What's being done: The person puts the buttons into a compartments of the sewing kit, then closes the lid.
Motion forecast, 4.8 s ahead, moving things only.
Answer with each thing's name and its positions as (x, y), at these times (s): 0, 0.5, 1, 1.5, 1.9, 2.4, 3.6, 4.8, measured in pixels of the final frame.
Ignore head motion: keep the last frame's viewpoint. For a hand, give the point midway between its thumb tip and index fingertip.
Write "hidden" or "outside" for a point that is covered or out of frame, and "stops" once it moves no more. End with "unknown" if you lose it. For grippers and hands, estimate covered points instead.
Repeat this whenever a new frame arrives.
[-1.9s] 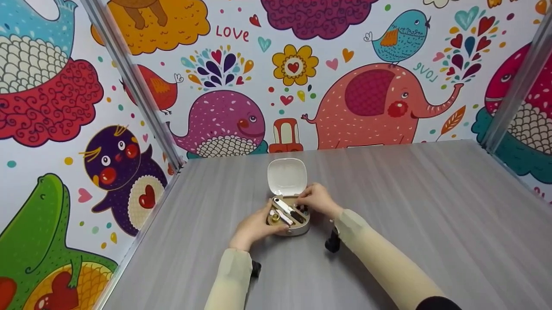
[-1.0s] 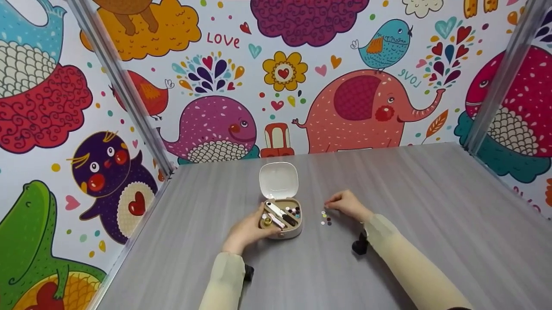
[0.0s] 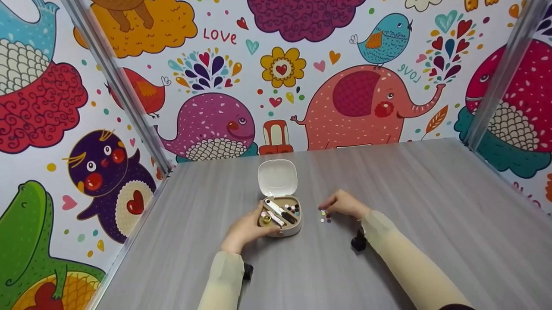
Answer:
pale pink button: (323, 211) (324, 211) (326, 210) (330, 206) (331, 195) (331, 190) (311, 196) (293, 203)
right hand: (322, 214) (324, 216) (327, 214) (331, 208) (331, 197) (330, 193) (312, 199) (293, 205)

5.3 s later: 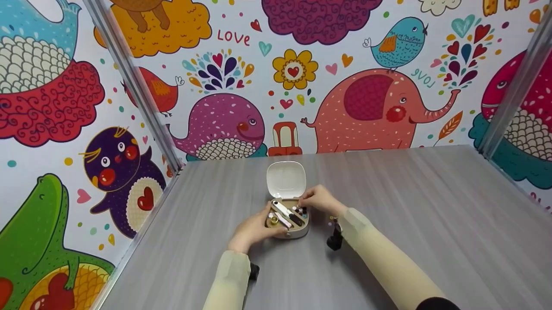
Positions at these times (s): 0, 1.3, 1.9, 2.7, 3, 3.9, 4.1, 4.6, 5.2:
right hand: (299, 208) (297, 209) (301, 208) (334, 213) (334, 220) (337, 217) (337, 219) (338, 220) (340, 216)

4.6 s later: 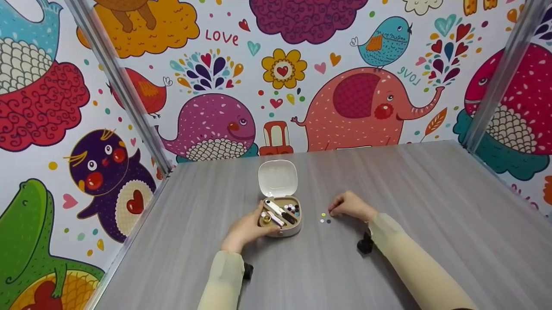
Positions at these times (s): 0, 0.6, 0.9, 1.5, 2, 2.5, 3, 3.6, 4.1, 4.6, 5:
dark red button: (329, 213) (332, 211) (334, 206) (335, 194) (337, 191) (337, 193) (335, 193) (324, 193) (318, 193) (312, 195) (307, 197)
right hand: (330, 217) (331, 213) (334, 208) (335, 197) (337, 193) (337, 195) (335, 196) (323, 196) (317, 196) (311, 198) (306, 200)

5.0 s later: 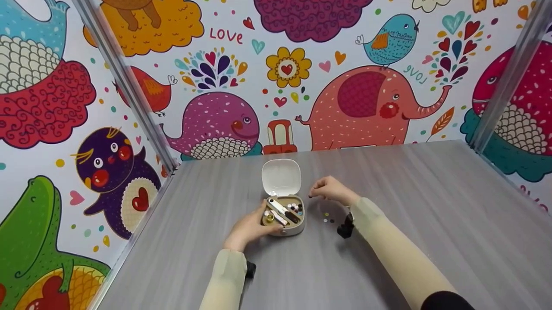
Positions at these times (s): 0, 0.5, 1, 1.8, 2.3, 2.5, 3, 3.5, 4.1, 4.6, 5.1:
dark red button: (310, 196) (304, 200) (300, 203) (297, 204) (296, 204) (297, 204) hidden hidden hidden hidden hidden
dark purple button: (332, 220) (332, 220) (332, 220) (332, 220) (332, 220) (332, 220) (332, 220) (331, 221) (332, 220) (334, 216) (337, 203)
right hand: (309, 199) (302, 202) (299, 204) (297, 206) (297, 205) (301, 204) (324, 212) (331, 224) (331, 225) (333, 219) (336, 206)

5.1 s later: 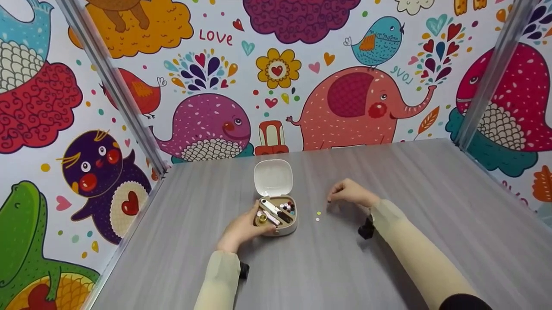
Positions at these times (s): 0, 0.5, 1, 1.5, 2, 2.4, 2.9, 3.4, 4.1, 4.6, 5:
dark purple button: (329, 201) (328, 188) (322, 193) (302, 198) (289, 199) (284, 202) (281, 202) (279, 203) hidden hidden hidden
right hand: (328, 205) (326, 190) (321, 196) (301, 200) (289, 203) (284, 204) (280, 205) (278, 207) (299, 198) (318, 209) (318, 216)

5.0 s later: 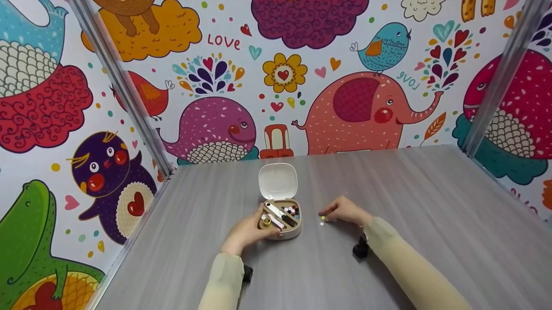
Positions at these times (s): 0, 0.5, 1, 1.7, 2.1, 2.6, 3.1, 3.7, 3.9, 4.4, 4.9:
yellow button: (323, 218) (324, 218) (326, 216) (334, 203) (334, 198) (332, 195) (328, 196) (319, 198) (316, 198) (308, 200) (302, 202)
right hand: (322, 221) (324, 223) (326, 220) (334, 204) (334, 201) (331, 198) (328, 199) (318, 200) (315, 201) (307, 203) (301, 204)

